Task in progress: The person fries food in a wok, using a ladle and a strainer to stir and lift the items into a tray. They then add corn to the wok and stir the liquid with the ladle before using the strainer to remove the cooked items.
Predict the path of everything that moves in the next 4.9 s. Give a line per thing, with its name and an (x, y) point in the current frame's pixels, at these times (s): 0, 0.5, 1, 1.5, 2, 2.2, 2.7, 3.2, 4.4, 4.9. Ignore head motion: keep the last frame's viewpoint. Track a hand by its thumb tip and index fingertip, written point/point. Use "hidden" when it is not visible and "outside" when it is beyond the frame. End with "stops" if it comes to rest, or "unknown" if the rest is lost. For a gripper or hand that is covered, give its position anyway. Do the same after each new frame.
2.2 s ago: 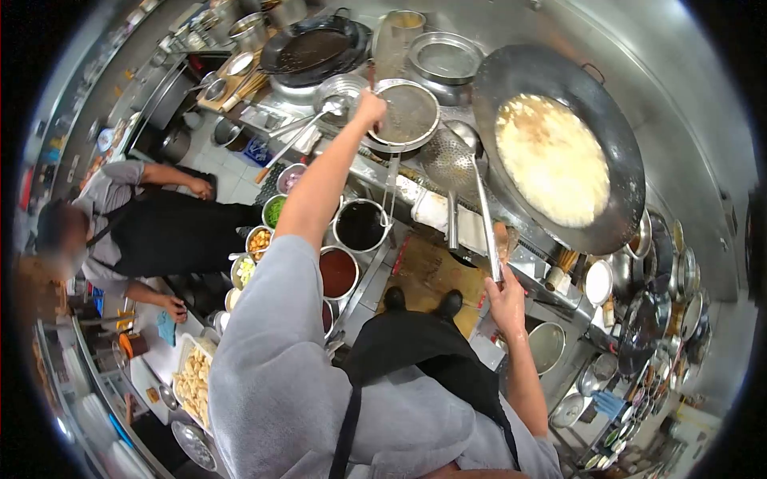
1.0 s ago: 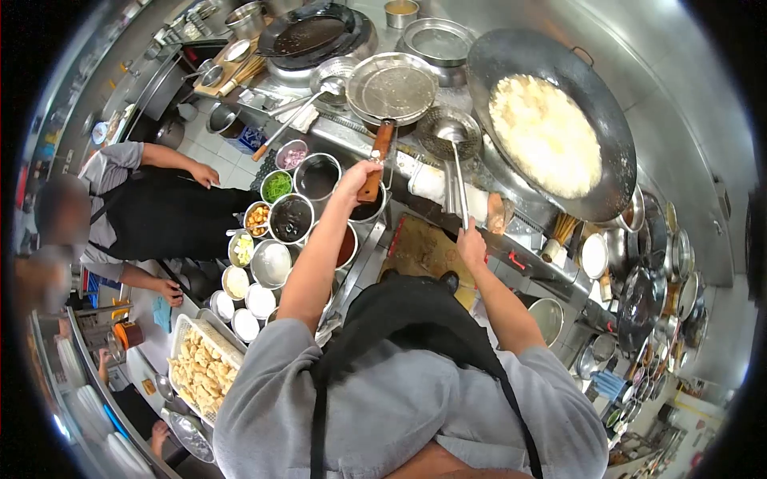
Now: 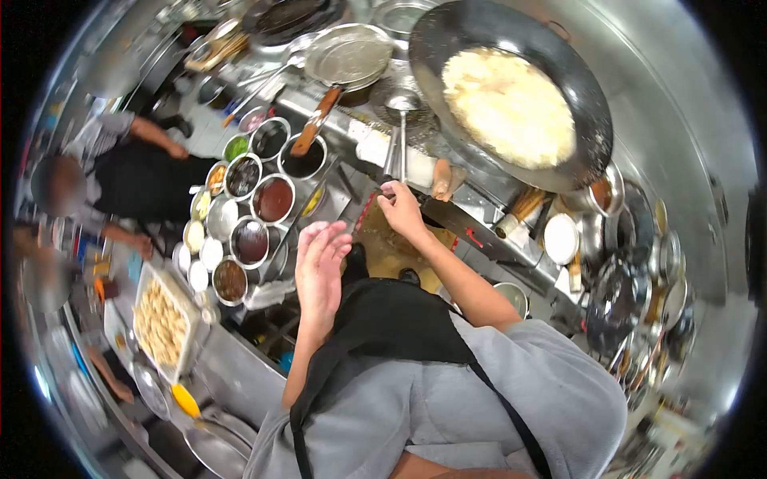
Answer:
long steel ladle with wooden grip: (403, 141) (403, 141) (403, 141) (403, 141) (403, 140) (405, 133) (520, 113) (548, 131) (558, 168) (492, 96)
mesh strainer with wooden handle: (348, 60) (348, 60) (348, 60) (348, 60) (348, 60) (345, 62) (349, 23) (463, 37) (475, 60) (369, 22)
white cloth: (271, 293) (271, 293) (271, 295) (278, 300) (274, 294) (272, 290) (264, 273) stops
left hand: (323, 234)/(325, 226) (322, 287)/(327, 282) (256, 294)/(257, 288) (273, 293)/(281, 295) (286, 143)/(296, 152) (305, 108)/(306, 123) (312, 107)/(312, 106) (415, 95)/(413, 95) (412, 121)/(411, 111) (290, 126)/(291, 118)
right hand: (381, 199)/(385, 189) (453, 271)/(456, 269) (420, 275)/(421, 272) (293, 302)/(291, 296) (390, 186)/(397, 185) (406, 202)/(406, 195) (539, 186)/(537, 181) (544, 173)/(545, 178) (565, 226)/(572, 220) (492, 179)/(489, 172)

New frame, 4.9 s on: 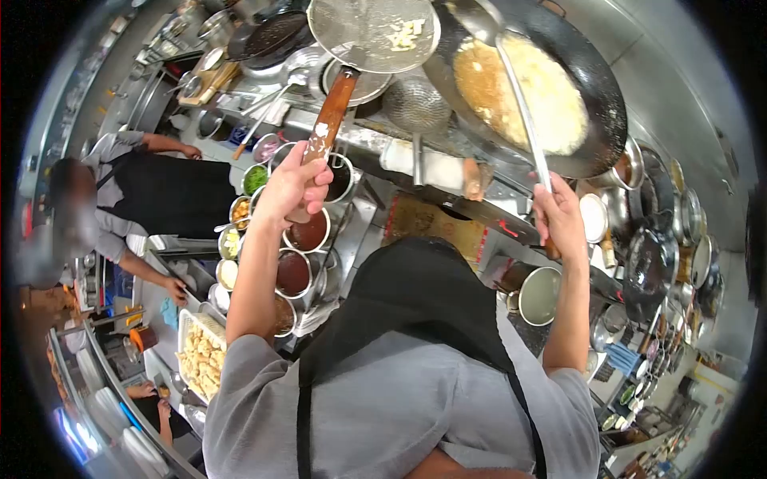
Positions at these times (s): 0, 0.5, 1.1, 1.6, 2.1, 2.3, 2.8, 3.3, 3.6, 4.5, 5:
long steel ladle with wooden grip: (518, 96) (418, 137) (424, 135) (595, 115) (598, 134) (593, 132) (591, 126) (587, 145) (573, 152) (405, 124) (475, 97)
mesh strainer with wooden handle: (372, 30) (396, 73) (369, 58) (459, 27) (488, 45) (449, 41) (521, 80) (502, 58) (489, 43) (398, 77) outside
left hand: (327, 160)/(325, 151) (385, 186)/(378, 178) (369, 195)/(361, 184) (440, 109)/(429, 92) (456, 130)/(450, 115) (432, 123)/(426, 112) (477, 163)/(476, 147) (459, 146)/(456, 133) (442, 125)/(438, 115) (376, 190)/(369, 180) (352, 160)/(344, 147)
right hand: (537, 187)/(531, 178) (431, 188)/(439, 183) (452, 207)/(457, 198) (591, 189)/(589, 184) (600, 192)/(595, 191) (599, 193)/(594, 193) (602, 186)/(601, 183) (596, 207)/(603, 194) (579, 223)/(584, 215) (397, 178)/(404, 180) (486, 192)/(485, 183)

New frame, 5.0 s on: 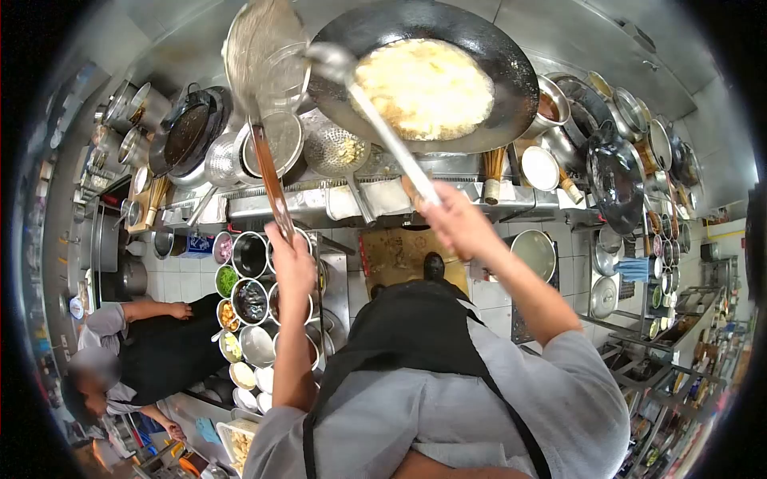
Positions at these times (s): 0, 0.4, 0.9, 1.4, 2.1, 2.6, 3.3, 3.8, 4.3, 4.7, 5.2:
long steel ladle with wooden grip: (378, 123) (504, 74) (509, 81) (531, 83) (513, 87) (495, 97) (468, 115) (396, 125) (341, 181) (348, 171) (499, 75)
mesh strainer with wooden handle: (266, 62) (372, 35) (448, 49) (375, 40) (453, 58) (425, 45) (381, 53) (245, 102) (303, 139) (295, 137) (329, 39)
left hand: (297, 232)/(285, 224) (348, 111)/(340, 104) (406, 134)/(398, 125) (333, 132)/(326, 119) (427, 116)/(422, 114) (398, 126)/(388, 118) (369, 139)/(358, 129) (265, 234)/(258, 227) (328, 244)/(320, 240) (326, 257)/(318, 252) (308, 158)/(299, 151)
right hand: (425, 205)/(422, 197) (504, 104)/(505, 111) (509, 100)/(513, 110) (539, 109)/(543, 117) (520, 116)/(522, 124) (520, 135)/(522, 133) (497, 162)/(503, 157) (442, 203)/(437, 191) (374, 228)/(376, 220) (392, 221)/(395, 209) (516, 131)/(512, 128)

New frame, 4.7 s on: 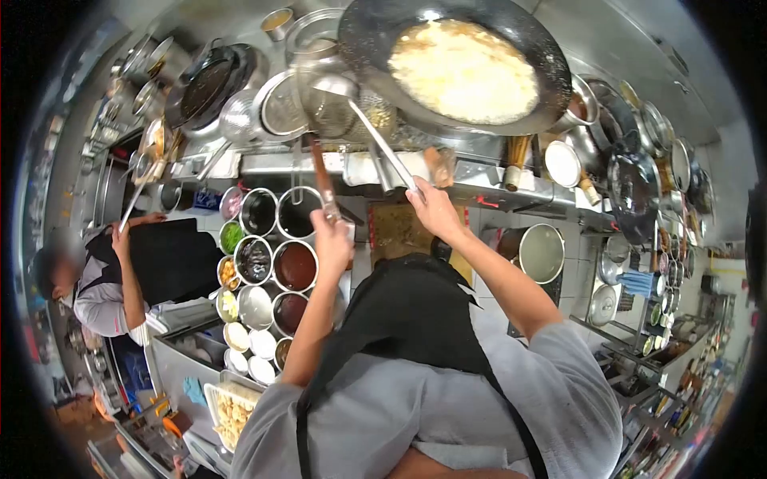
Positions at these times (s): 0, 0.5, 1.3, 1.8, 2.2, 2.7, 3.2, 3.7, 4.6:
long steel ladle with wooden grip: (374, 134) (539, 63) (583, 80) (549, 95) (516, 90) (514, 83) (519, 72) (555, 86) (515, 72)
mesh strainer with wooden handle: (324, 93) (372, 1) (483, 19) (429, 37) (475, 59) (469, 33) (458, 23) (467, 20) (467, 44)
left hand: (340, 219)/(332, 213) (336, 115)/(327, 106) (419, 82)/(411, 70) (380, 91)/(379, 82) (456, 107)/(454, 107) (447, 113)/(437, 105) (429, 116)/(422, 105) (421, 102)/(413, 93) (449, 102)/(445, 99)
right hand: (413, 191)/(417, 179) (549, 119)/(545, 117) (589, 121)/(585, 126) (549, 115)/(552, 122) (519, 98)/(526, 103) (539, 131)/(540, 129) (520, 117)/(521, 123) (559, 119)/(560, 127) (523, 102)/(526, 112)

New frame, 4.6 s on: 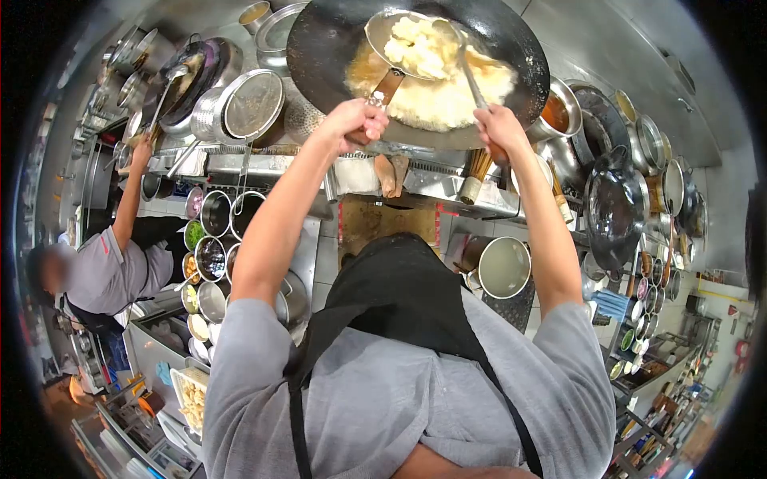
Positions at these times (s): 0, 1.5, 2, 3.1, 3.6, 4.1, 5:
long steel ladle with wooden grip: (469, 77) (520, 78) (501, 62) (296, 144) (321, 149) (330, 156) (332, 142)
mesh strainer with wooden handle: (407, 47) (384, 11) (432, 26) (256, 88) (278, 100) (242, 106) (236, 109)
left hand: (382, 113)/(378, 110) (364, 81)/(360, 75) (369, 112)/(365, 99) (245, 219)/(238, 211) (270, 219)/(263, 214) (250, 184)/(252, 182) (265, 246)/(264, 244)
right hand: (476, 112)/(479, 123) (518, 105)/(519, 112) (513, 117)/(517, 107) (322, 206)/(325, 196) (341, 206)/(349, 192) (341, 199)/(347, 193) (333, 158)/(337, 156)

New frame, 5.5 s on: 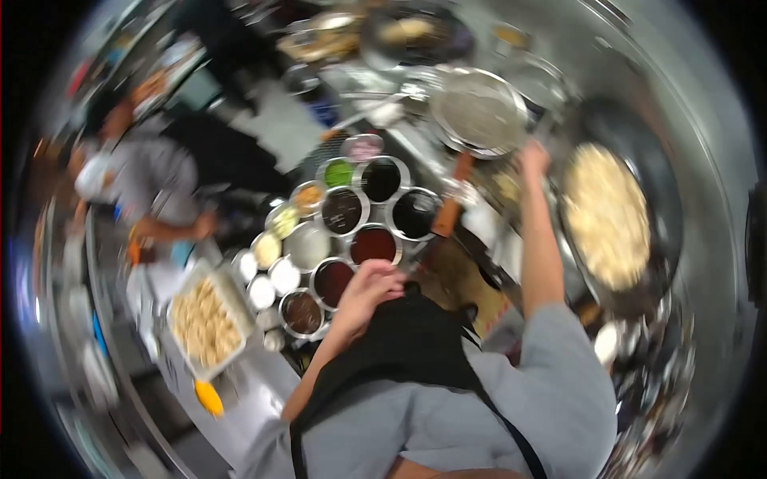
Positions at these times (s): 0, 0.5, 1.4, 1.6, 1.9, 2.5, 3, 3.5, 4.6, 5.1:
long steel ladle with wooden grip: (545, 126) (523, 98) (535, 229) (535, 230) (536, 236) (518, 251) (540, 271) (459, 330) (134, 193) hidden
perforated steel skimmer: (503, 183) (503, 183) (513, 180) (514, 182) (520, 187) (520, 188) (522, 229) (521, 291) hidden hidden
left hand: (391, 279)/(393, 268) (391, 291)/(393, 280) (504, 240)/(500, 244) (498, 242)/(494, 245) (495, 251)/(490, 253) (497, 259)/(493, 262) (491, 272)/(481, 268) (392, 434)/(386, 431) (149, 443)/(159, 449) (151, 440)/(161, 448)
right hand: (529, 140)/(524, 144) (541, 110)/(541, 117) (522, 274)/(520, 278) (528, 271)/(533, 272) (526, 280)/(533, 276) (517, 287)/(505, 281) (549, 309)/(534, 303) (530, 360)/(509, 369) (153, 197)/(153, 190) (141, 219)/(141, 222)

